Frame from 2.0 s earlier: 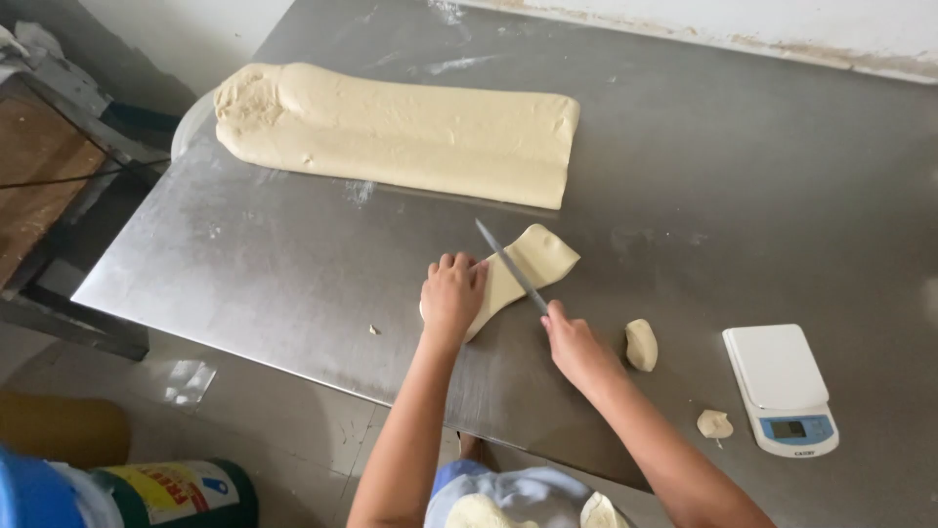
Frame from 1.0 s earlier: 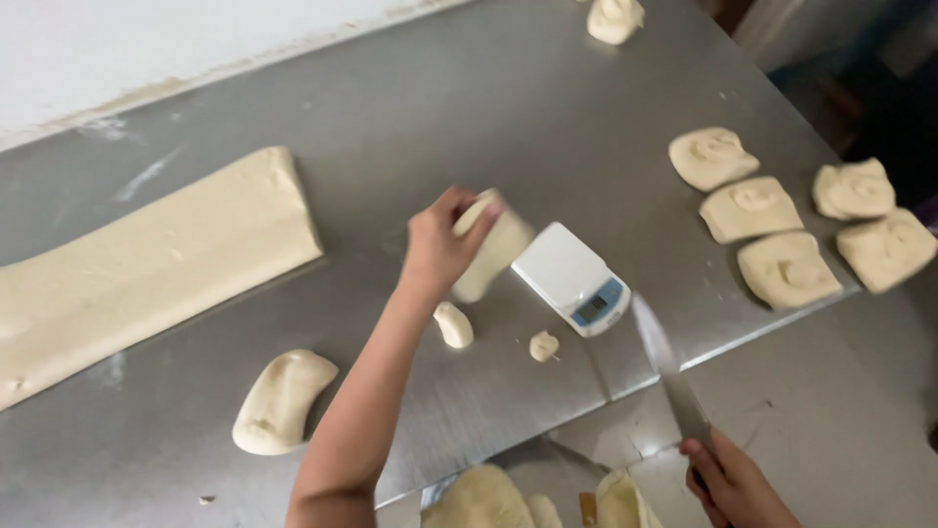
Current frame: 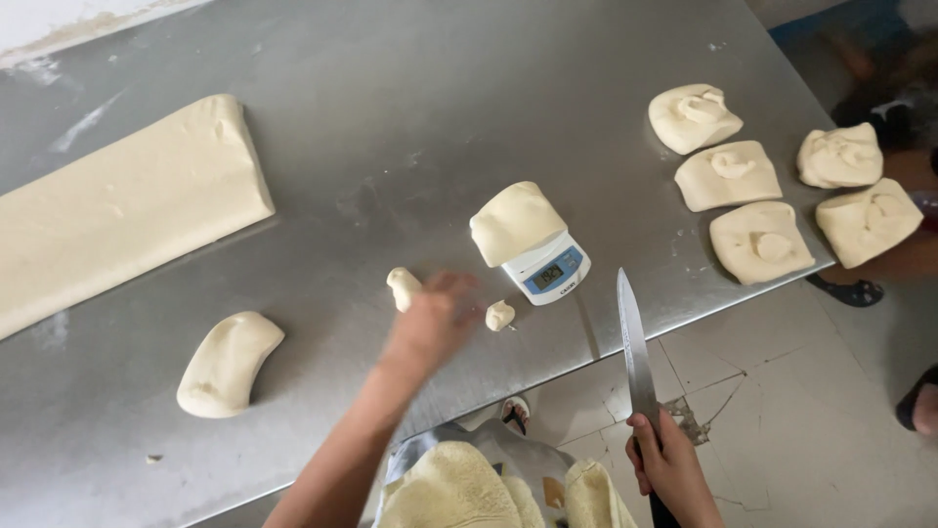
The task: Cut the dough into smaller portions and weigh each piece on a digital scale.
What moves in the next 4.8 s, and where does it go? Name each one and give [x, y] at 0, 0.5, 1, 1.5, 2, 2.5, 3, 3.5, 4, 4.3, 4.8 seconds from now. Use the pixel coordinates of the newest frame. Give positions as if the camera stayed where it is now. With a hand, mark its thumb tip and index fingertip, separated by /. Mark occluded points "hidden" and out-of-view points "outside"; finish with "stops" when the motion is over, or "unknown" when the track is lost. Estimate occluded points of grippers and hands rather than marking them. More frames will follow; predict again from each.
kitchen knife with black handle: [642, 393] [623, 399] [600, 386] [602, 394] [646, 395] [612, 387] [515, 347] [541, 406] [603, 412] [610, 406] [603, 377]
squarish dough portion: [516, 221] [516, 221] [516, 221] [516, 221] [516, 221] [516, 221] [516, 221] [516, 221] [516, 221] [518, 216] [535, 213]
small oblong dough scrap: [405, 287] [405, 287] [410, 296] [522, 205] [514, 214] stops
small dough lump: [500, 315] [528, 178] [493, 332] [493, 332] [493, 332] [497, 333] stops
tiny dough sliver: hidden hidden hidden hidden hidden hidden hidden [433, 286] [482, 219] hidden hidden
left hand: [475, 312]/[475, 286] [516, 188]/[518, 181] [442, 304]/[422, 282] [489, 240]/[512, 215] [387, 262]/[403, 247] [496, 322]/[500, 305] [491, 341]/[485, 333] [432, 290]/[429, 286] [402, 187]/[426, 162] [520, 247]/[521, 217] [537, 211]/[542, 207]
right hand: [638, 416]/[629, 434] [617, 429]/[611, 446] [597, 421]/[591, 436] [597, 423]/[592, 441] [635, 422]/[625, 434] [600, 416]/[595, 431] [522, 385]/[532, 394] [550, 450]/[562, 449] [594, 450]/[600, 458] [597, 438]/[598, 445] [587, 409]/[588, 416]

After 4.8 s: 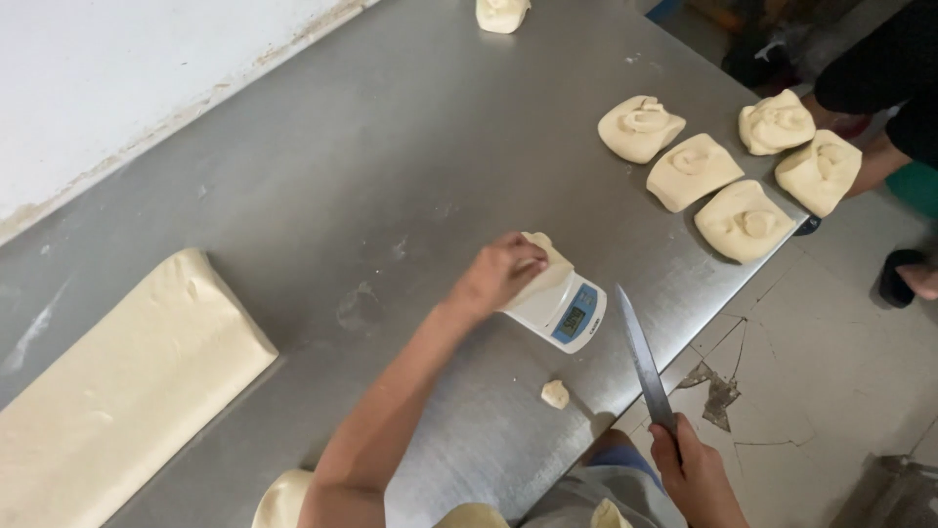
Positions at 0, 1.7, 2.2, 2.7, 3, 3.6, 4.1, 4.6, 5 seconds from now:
kitchen knife with black handle: [657, 397] [701, 300] [686, 296] [672, 292] [640, 278] [667, 261] [677, 265] stops
squarish dough portion: [536, 267] outside outside [421, 18] [421, 18] hidden hidden hidden hidden
curved dough portion: [281, 500] [281, 500] [281, 500] [281, 500] [281, 500] outside [426, 383] [548, 274] [547, 280]
left hand: [541, 267]/[544, 262] outside outside [443, 173]/[431, 155] [397, 265]/[382, 244] [276, 507]/[262, 499] [418, 356]/[400, 349] [562, 265]/[504, 224] [440, 245]/[404, 211]
right hand: [656, 435]/[658, 441] [719, 323]/[713, 334] unknown

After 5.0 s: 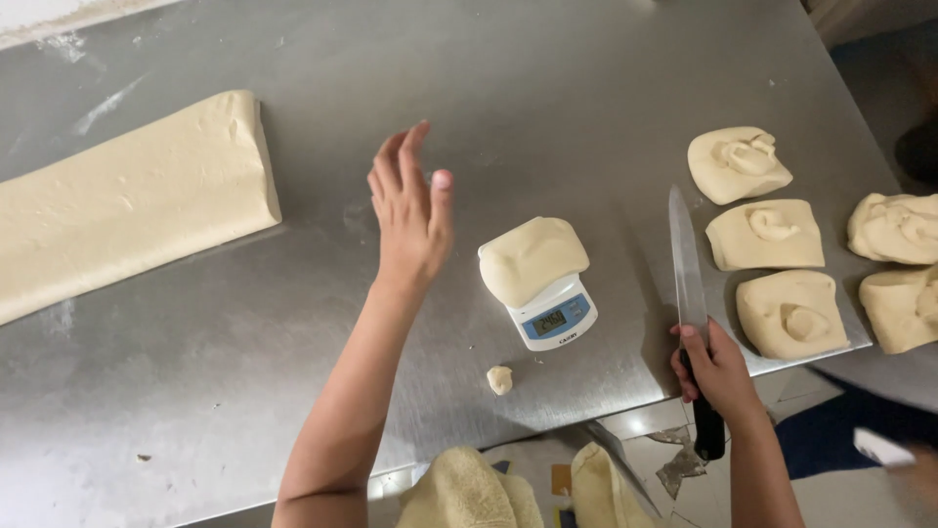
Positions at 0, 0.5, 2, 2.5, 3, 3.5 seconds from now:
kitchen knife with black handle: [693, 317] [694, 313] [437, 405] [556, 384] [672, 363] [672, 377]
curved dough portion: [532, 260] [537, 263] [376, 316] [376, 316] [498, 276] [582, 7]
small dough trimming: hidden hidden [316, 387] [303, 396] [290, 405] [290, 405]
left hand: [439, 172]/[426, 124] [559, 242]/[548, 228] [307, 401]/[301, 411] [271, 374]/[278, 373] [517, 244]/[505, 242] [441, 162]/[431, 134]
right hand: [689, 326]/[674, 333] [690, 324]/[675, 331] [473, 443]/[465, 409] [578, 422]/[584, 415] [674, 394]/[674, 398] [674, 409]/[671, 410]

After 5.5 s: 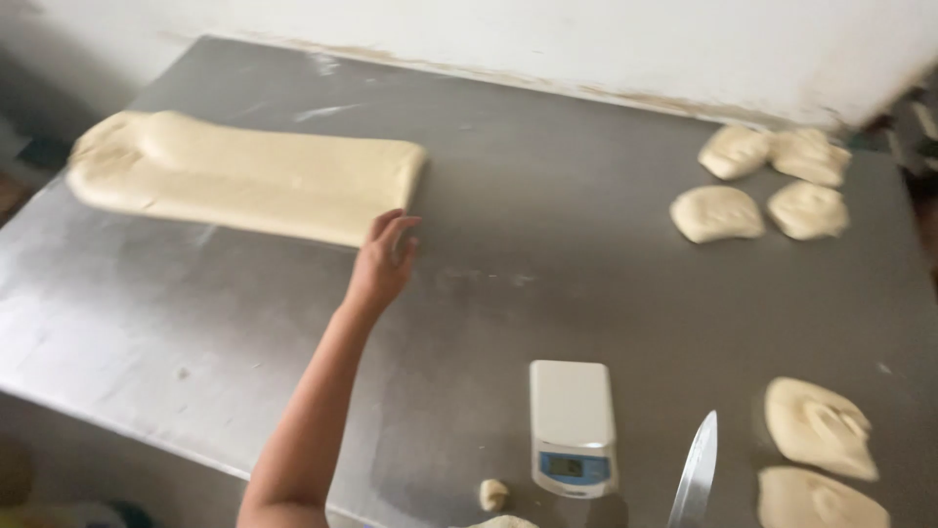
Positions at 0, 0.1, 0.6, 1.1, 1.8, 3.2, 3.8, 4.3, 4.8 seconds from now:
kitchen knife with black handle: hidden hidden hidden [346, 376] [376, 173] [293, 176] [329, 175] [271, 317] [181, 179]
left hand: [411, 242]/[417, 220] [331, 251]/[337, 230] [285, 162]/[277, 133] [308, 165]/[303, 145] [357, 148]/[375, 131] [318, 149]/[334, 131] [316, 149]/[331, 131] [266, 136]/[277, 112] [238, 140]/[237, 112]

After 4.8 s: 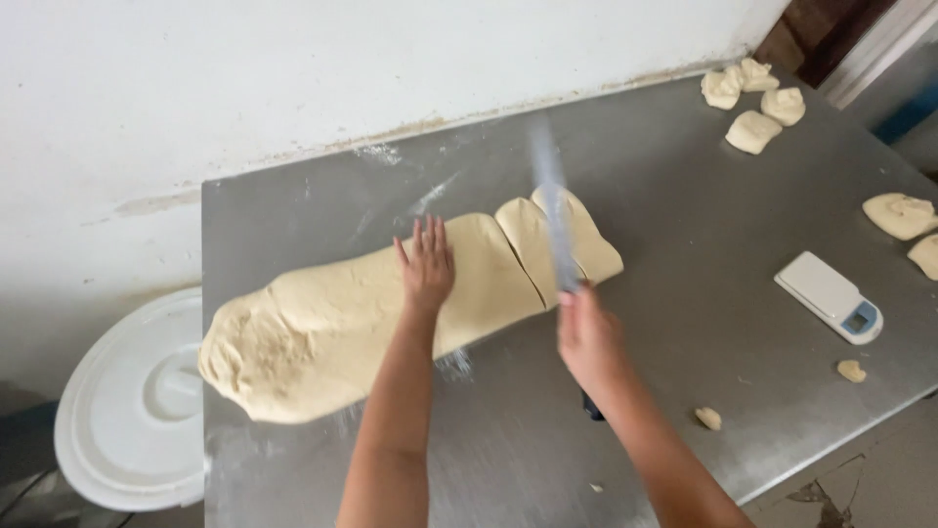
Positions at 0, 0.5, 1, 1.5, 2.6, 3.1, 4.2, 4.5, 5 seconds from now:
kitchen knife with black handle: [566, 276] [472, 257] [532, 364] [692, 381] [784, 170] [749, 311] [904, 402] outside outside
rectangular dough portion: [566, 216] [566, 216] [566, 216] [566, 216] [726, 207] [741, 270] [769, 276] [887, 260] [853, 272]
rounded dough portion: [596, 258] [596, 258] [596, 258] [596, 258] [678, 190] [719, 303] [711, 310] stops
left hand: [447, 246]/[442, 219] [443, 249]/[438, 226] [442, 249]/[435, 227] [500, 160]/[494, 140] [677, 135]/[605, 166] [691, 289]/[679, 271] [778, 247]/[752, 253] [881, 228]/[849, 239] [871, 351]/[872, 329]
right hand: [564, 300]/[566, 302] [475, 258]/[480, 264] [540, 375]/[544, 381] [681, 374]/[659, 383] [760, 189]/[762, 186] [770, 333]/[764, 336] [937, 428]/[931, 431] outside outside

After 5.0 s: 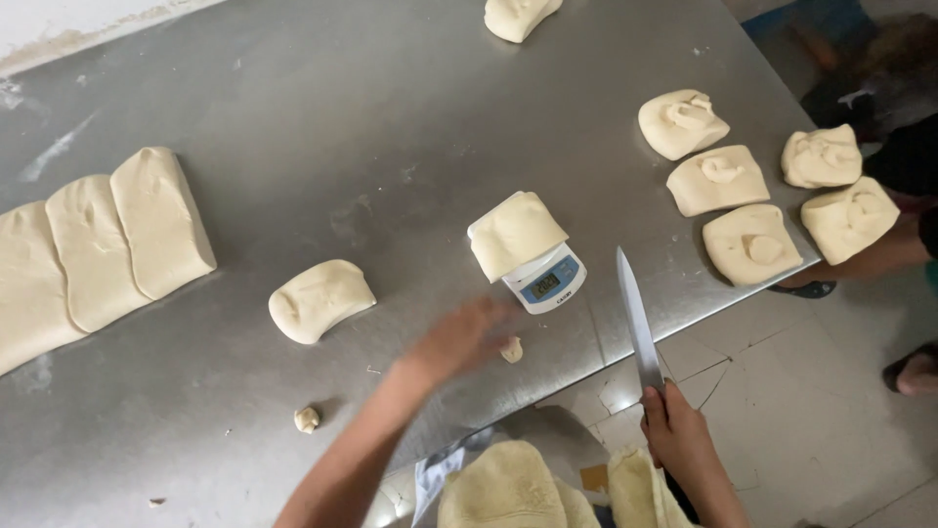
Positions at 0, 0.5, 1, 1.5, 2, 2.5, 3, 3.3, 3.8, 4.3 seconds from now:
kitchen knife with black handle: [648, 364] [657, 340] [659, 343] [664, 343] [690, 360] [567, 330] [491, 346] [472, 336] [576, 410] [662, 396]
small dough lump: [511, 349] [478, 269] [542, 217] stops
small dough trimming: [306, 419] [306, 419] [306, 419] [495, 275] [531, 205] stops
rounded dough portion: [319, 299] [319, 299] [319, 299] [319, 299] [319, 299] [346, 311] [431, 343] [431, 346] [372, 364] [331, 359]
small dough wedge: hidden hidden hidden hidden hidden hidden hidden [450, 311] [450, 311] [551, 323]
left hand: [506, 341]/[523, 311] [480, 283]/[470, 276] [410, 299]/[403, 279] [518, 274]/[512, 263] [507, 185]/[513, 151] [355, 276]/[347, 279] [415, 322]/[409, 321] [415, 317]/[410, 322] [349, 335]/[348, 331] [543, 335]/[545, 310]
right hand: [648, 389]/[648, 413] [653, 355]/[650, 375] [654, 359]/[652, 383] [659, 359]/[649, 376] [683, 382]/[677, 398] [565, 359]/[564, 374] [502, 370]/[515, 378] [495, 358]/[492, 355] [589, 442]/[602, 436] [655, 416]/[652, 426]

